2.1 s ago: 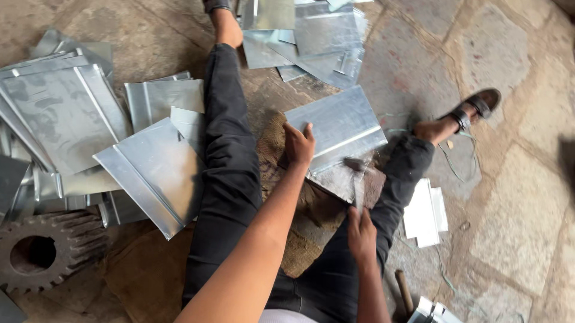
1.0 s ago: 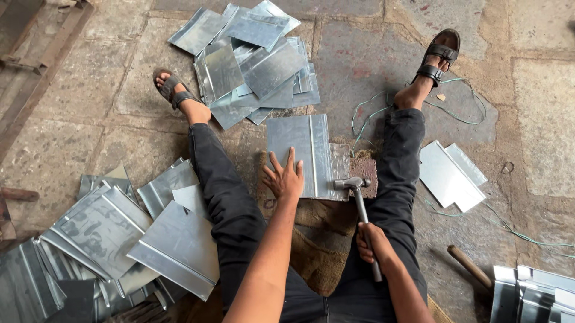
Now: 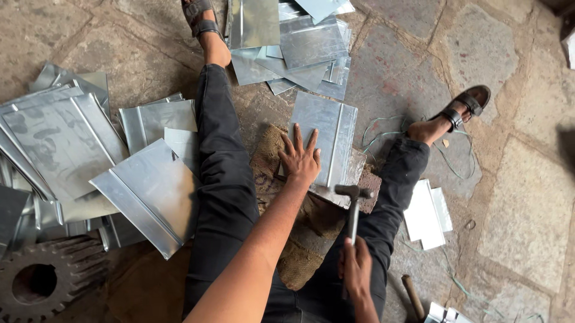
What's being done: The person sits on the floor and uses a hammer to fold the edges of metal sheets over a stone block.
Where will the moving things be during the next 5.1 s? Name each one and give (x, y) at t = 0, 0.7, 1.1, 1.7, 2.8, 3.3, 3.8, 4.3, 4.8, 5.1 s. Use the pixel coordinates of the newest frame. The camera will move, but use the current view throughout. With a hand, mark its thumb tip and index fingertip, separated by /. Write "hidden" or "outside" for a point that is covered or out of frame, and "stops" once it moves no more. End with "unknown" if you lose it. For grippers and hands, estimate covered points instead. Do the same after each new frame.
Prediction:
ball-peen hammer: (352, 224) (350, 217) (502, 293) (532, 249) (345, 206) (368, 198) (471, 229) (453, 205) (383, 197) (534, 273)
left hand: (317, 149)/(315, 129) (314, 149)/(314, 130) (313, 150)/(314, 133) (315, 150)/(314, 133) (313, 149)/(313, 131) (320, 150)/(301, 129) (319, 149)/(297, 132) (318, 149)/(297, 134) (320, 150)/(290, 131) (318, 155)/(290, 150)
right hand: (350, 240)/(346, 241) (354, 233)/(347, 249) (432, 276)/(409, 257) (487, 263)/(453, 246) (353, 219)/(349, 230) (362, 221)/(358, 230) (420, 233)/(397, 225) (423, 238)/(402, 236) (383, 230)/(373, 241) (475, 279)/(439, 252)

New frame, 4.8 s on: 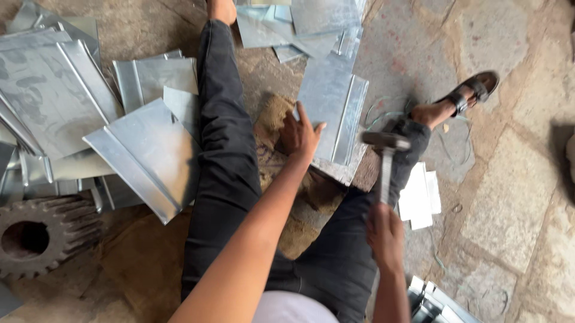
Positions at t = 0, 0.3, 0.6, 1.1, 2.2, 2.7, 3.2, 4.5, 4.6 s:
ball-peen hammer: (385, 178) (531, 258) (351, 184) (385, 190) (532, 268) (427, 187) (369, 185) (350, 180) (361, 181)
left hand: (321, 125)/(292, 103) (319, 131)/(290, 123) (317, 128)/(287, 122) (313, 132)/(283, 123) (314, 131)/(285, 122) (313, 130)/(284, 122) (313, 133)/(286, 130) (311, 131)/(286, 126) (311, 130)/(285, 123)
right hand: (383, 209)/(371, 220) (474, 261)/(440, 234) (362, 205)/(355, 214) (368, 218)/(364, 222) (469, 255)/(444, 230) (409, 221)/(398, 227) (367, 206)/(358, 216) (359, 200)/(354, 212) (363, 202)/(358, 214)

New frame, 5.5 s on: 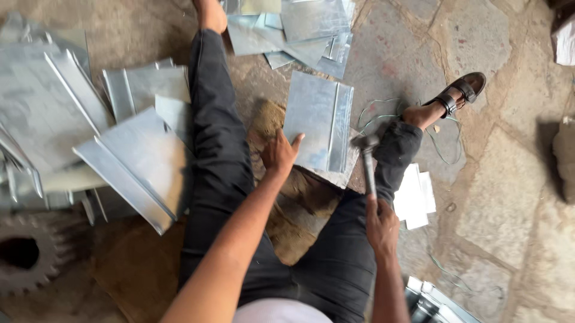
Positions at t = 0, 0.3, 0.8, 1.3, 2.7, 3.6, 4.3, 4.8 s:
galvanized metal sheet with a ridge: (318, 121) (313, 116) (312, 127) (304, 124) (321, 150) (302, 136) (304, 151) (302, 136)
ball-peen hammer: (370, 177) (345, 180) (345, 203) (366, 210) (352, 215) (358, 215) (357, 214) (357, 205)
left hand: (302, 132)/(278, 128) (299, 131)/(276, 128) (295, 135)/(271, 132) (290, 139)/(268, 139) (290, 171)/(300, 170) (274, 157)/(291, 149) (303, 115)/(297, 113) (321, 146)/(324, 127)
right hand: (370, 195)/(364, 207) (356, 195)/(353, 202) (345, 216)/(343, 221) (367, 233)/(355, 247) (358, 226)/(342, 238) (361, 225)/(346, 236) (361, 223)/(346, 235) (345, 222)/(344, 231)

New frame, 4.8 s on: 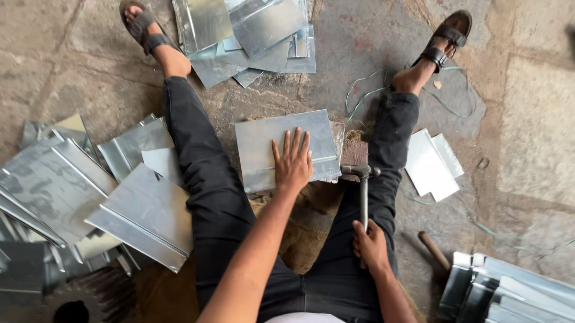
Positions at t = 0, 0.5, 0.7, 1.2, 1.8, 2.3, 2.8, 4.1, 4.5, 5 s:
galvanized metal sheet with a ridge: (287, 151) (289, 145) (290, 143) (294, 143) (292, 143) (291, 140) (291, 142) (295, 140) (295, 143) (292, 139)
ball-peen hammer: (364, 202) (345, 197) (345, 197) (349, 196) outside (425, 159) (351, 186) (377, 179) (526, 176) (446, 145)
left hand: (310, 155)/(307, 135) (310, 147)/(310, 127) (312, 146)/(311, 126) (310, 140)/(314, 122) (311, 136)/(313, 118) stops
right hand: (356, 224)/(358, 232) (338, 219)/(347, 223) (336, 219)/(346, 226) (347, 212)/(345, 225) (539, 286)/(496, 239) (415, 197)/(413, 210) (378, 200)/(370, 210) (382, 198)/(379, 212) (473, 218)/(444, 211) (437, 197)/(419, 203)

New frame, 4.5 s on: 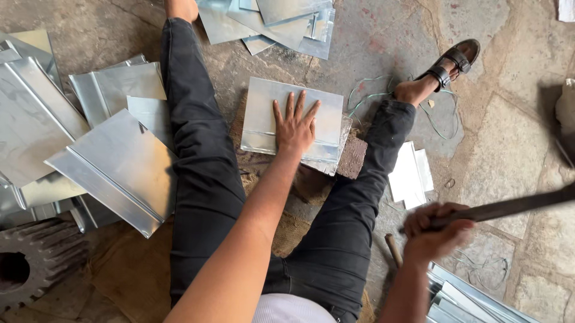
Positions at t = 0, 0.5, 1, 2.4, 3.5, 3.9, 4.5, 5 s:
ball-peen hammer: (517, 205) (456, 162) (398, 167) (383, 175) (472, 204) (397, 162) (437, 157) (373, 168)
right hand: (462, 231)/(432, 220) (436, 207)/(413, 209) (400, 200)/(387, 212) (384, 203)/(371, 213) (418, 213)/(396, 205) (398, 195)/(384, 212) (415, 198)/(401, 209) (375, 192)/(365, 210)

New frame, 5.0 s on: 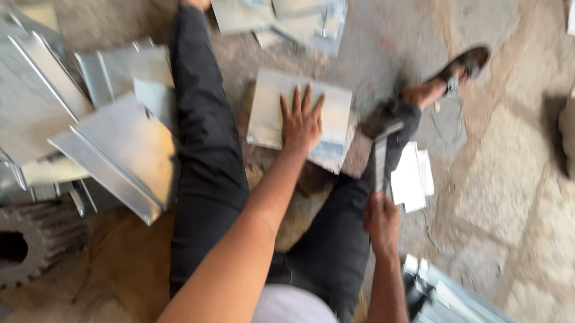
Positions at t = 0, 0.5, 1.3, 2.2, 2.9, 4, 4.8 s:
ball-peen hammer: (379, 167) (374, 164) (381, 168) (371, 166) (367, 161) (386, 173) (363, 183)
right hand: (380, 191)/(369, 208) (374, 193)/(365, 206) (378, 193)/(370, 205) (368, 190)/(362, 204) (365, 186)/(358, 203) (379, 198)/(364, 210) (365, 200)/(351, 213)

